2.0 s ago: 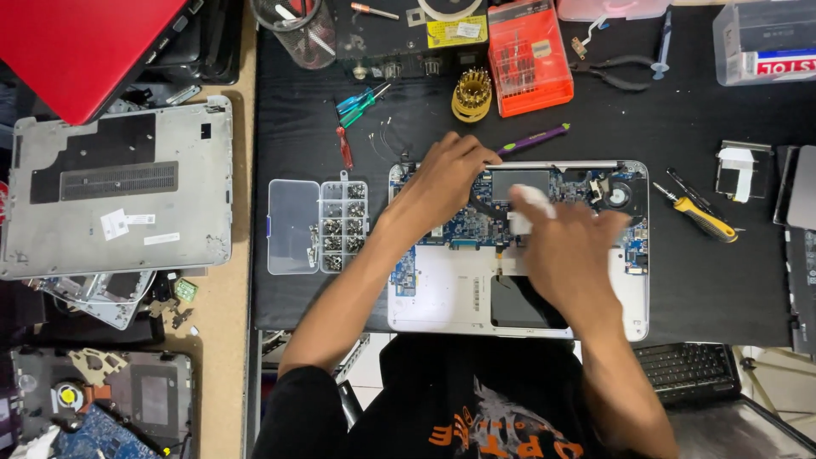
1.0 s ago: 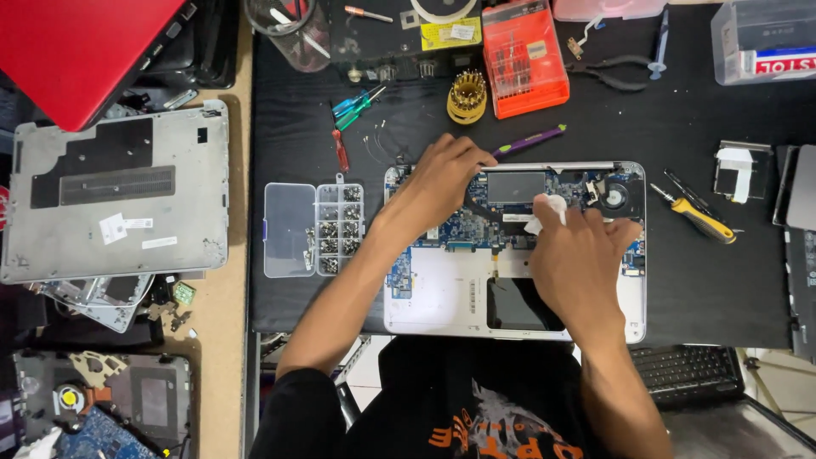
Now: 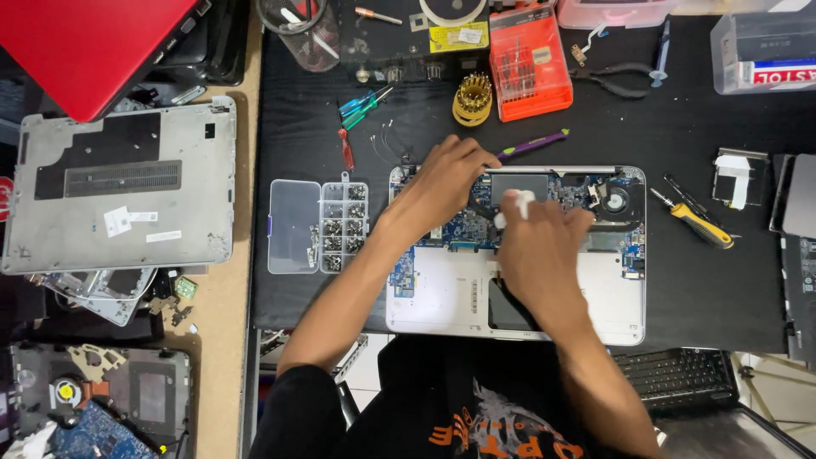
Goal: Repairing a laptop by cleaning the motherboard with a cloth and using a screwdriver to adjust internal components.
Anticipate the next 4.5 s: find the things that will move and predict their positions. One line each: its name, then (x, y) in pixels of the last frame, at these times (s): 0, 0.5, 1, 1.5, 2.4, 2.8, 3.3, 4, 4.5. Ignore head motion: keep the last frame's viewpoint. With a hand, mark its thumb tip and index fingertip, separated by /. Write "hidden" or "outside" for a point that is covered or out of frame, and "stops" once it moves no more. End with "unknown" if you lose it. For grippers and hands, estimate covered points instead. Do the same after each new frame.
crumpled white tissue: (518, 204) (510, 192) (501, 198) (535, 210) (535, 191) (546, 191) (551, 204) (563, 205) (607, 109)
purple and green toothbrush: (533, 144) (533, 144) (533, 144) (533, 144) (533, 144) (533, 144) (533, 144) (533, 144) (545, 156)
left hand: (479, 169)/(492, 169) (479, 170)/(491, 170) (478, 170)/(491, 169) (479, 169)/(492, 169) (478, 170)/(491, 170) (478, 170)/(491, 171) (477, 169)/(491, 170) (476, 170)/(492, 170) (491, 159)/(509, 163)
right hand: (522, 224)/(502, 208) (520, 214)/(500, 192) (513, 223)/(493, 199) (545, 244)/(520, 209) (538, 220)/(518, 189) (560, 219)/(538, 188) (561, 231)/(537, 198) (568, 230)/(545, 209) (564, 160)/(546, 142)

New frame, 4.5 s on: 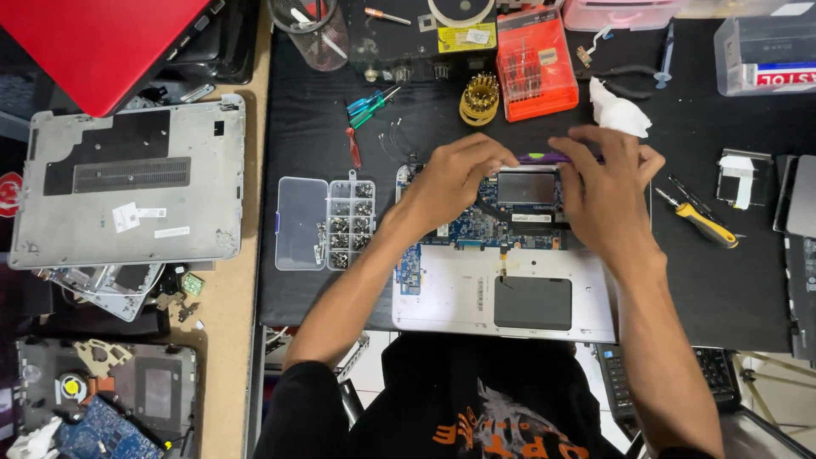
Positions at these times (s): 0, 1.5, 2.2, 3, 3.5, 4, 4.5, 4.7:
purple and green toothbrush: (551, 157) (545, 172) (554, 177) (555, 190) (562, 208) (620, 173) (612, 181) (614, 191)
left hand: (498, 158)/(516, 163) (451, 165)/(473, 163) (438, 172)/(470, 169) (435, 176)/(471, 167) (433, 181)/(473, 167) (449, 170)/(470, 172) (461, 166)/(472, 171) (462, 167)/(473, 172)
right hand: (570, 160)/(553, 142) (529, 175)/(541, 176) (556, 162)/(570, 166) (554, 189)/(567, 192) (561, 202)/(578, 206) (621, 164)/(638, 175) (611, 176)/(623, 179) (610, 189)/(620, 185)

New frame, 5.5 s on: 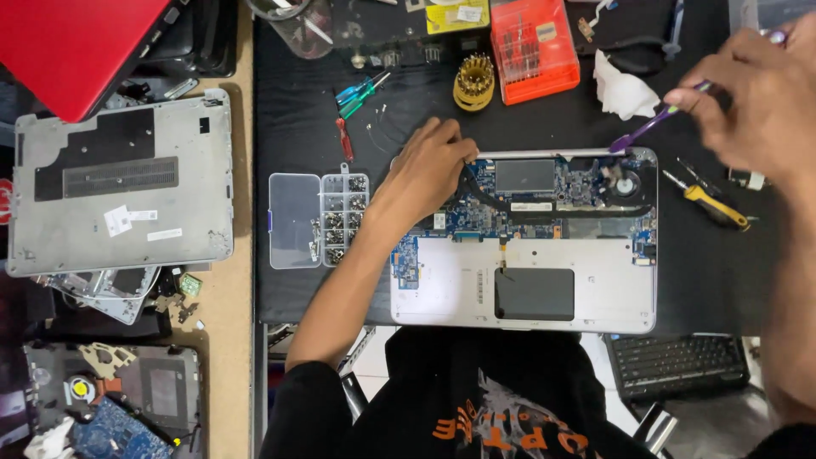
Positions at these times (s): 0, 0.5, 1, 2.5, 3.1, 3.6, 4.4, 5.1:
purple and green toothbrush: (678, 103) (608, 136) (535, 155) (520, 121) (492, 167) (501, 173) (516, 149) (512, 140)
left hand: (459, 155)/(470, 159) (449, 157)/(471, 159) (444, 159)/(472, 156) (424, 165)/(459, 156) (425, 165)/(460, 158) (439, 179)/(463, 149) (462, 190)/(463, 155) (464, 182)/(461, 158)
right hand: (668, 90)/(686, 90) (614, 127)/(608, 129) (533, 152)/(538, 156) (520, 106)/(520, 119) (491, 159)/(497, 150) (493, 168)/(504, 170) (506, 145)/(522, 135) (504, 128)/(518, 122)

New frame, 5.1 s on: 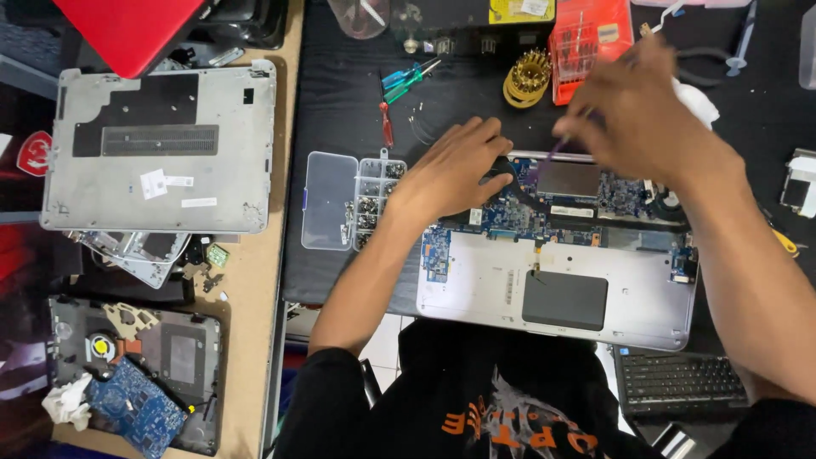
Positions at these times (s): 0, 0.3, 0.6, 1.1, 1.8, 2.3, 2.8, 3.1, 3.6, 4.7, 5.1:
purple and green toothbrush: (564, 142) (554, 136) (543, 143) (573, 194) (550, 189) (560, 126) (550, 157) (545, 181) (547, 145) (546, 132) (513, 158)
left hand: (507, 180)/(506, 156) (503, 168)/(504, 156) (503, 169)/(506, 155) (498, 163)/(495, 166) (504, 212)/(500, 174) (495, 197)/(492, 189) (491, 192)/(493, 193) (489, 190)/(484, 194) (488, 187)/(478, 194) (486, 188)/(483, 196) (484, 173)/(494, 163)
right hand: (557, 129)/(571, 124) (553, 127)/(550, 130) (558, 119)/(539, 132) (563, 191)/(571, 187) (543, 186)/(555, 187) (553, 117)/(568, 117) (556, 150)/(555, 157) (541, 173)/(544, 181) (545, 133)/(554, 135) (547, 119)/(559, 112) (512, 155)/(525, 141)

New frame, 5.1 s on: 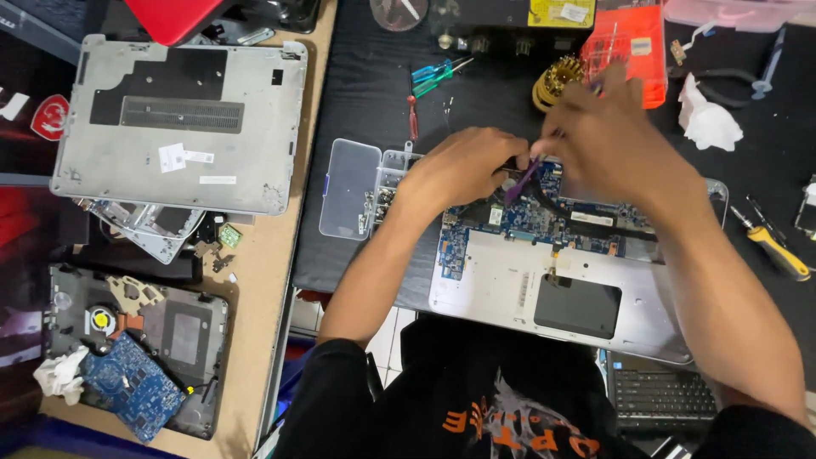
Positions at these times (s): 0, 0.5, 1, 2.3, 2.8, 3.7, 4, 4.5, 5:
purple and green toothbrush: (539, 161) (509, 187) (533, 133) (475, 214) (477, 238) (496, 265) (500, 274) (485, 269) (491, 257)
left hand: (509, 173)/(520, 164) (494, 156)/(508, 145) (484, 144)/(489, 148) (480, 145)/(487, 149) (453, 146)/(478, 154) (458, 146)/(480, 153) (456, 147)/(478, 155) (458, 145)/(479, 153) (463, 145)/(481, 152)
right hand: (538, 158)/(552, 145) (504, 190)/(513, 177) (532, 120)/(552, 107) (469, 209)/(480, 210) (468, 237)/(476, 228) (495, 257)/(504, 249) (510, 277)/(517, 270) (490, 271)/(495, 270) (494, 259)/(502, 262)

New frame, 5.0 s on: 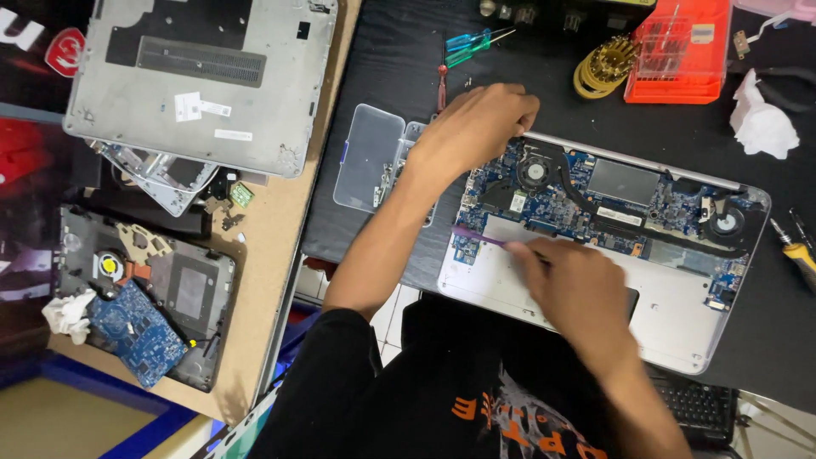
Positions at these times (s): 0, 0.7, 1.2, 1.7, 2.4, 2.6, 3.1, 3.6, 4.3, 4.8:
purple and green toothbrush: (509, 246) (510, 235) (539, 235) (519, 211) (546, 194) (530, 190) (551, 181) (526, 173) (538, 159) (544, 210)
left hand: (493, 125)/(512, 135) (517, 130)/(510, 136) (495, 125)/(507, 136) (518, 132)/(511, 139) (507, 130)/(511, 137) (518, 133)/(511, 138) (519, 132)/(512, 137) (517, 130)/(508, 131) (514, 117)/(498, 126) (509, 120)/(499, 129)
right hand: (512, 249)/(519, 252) (516, 241)/(524, 250) (545, 235)/(568, 260) (524, 217)/(537, 225) (544, 196)/(564, 214) (533, 193)/(549, 204) (557, 180)/(574, 197) (527, 172)/(540, 191) (545, 159)/(558, 180) (545, 218)/(558, 235)

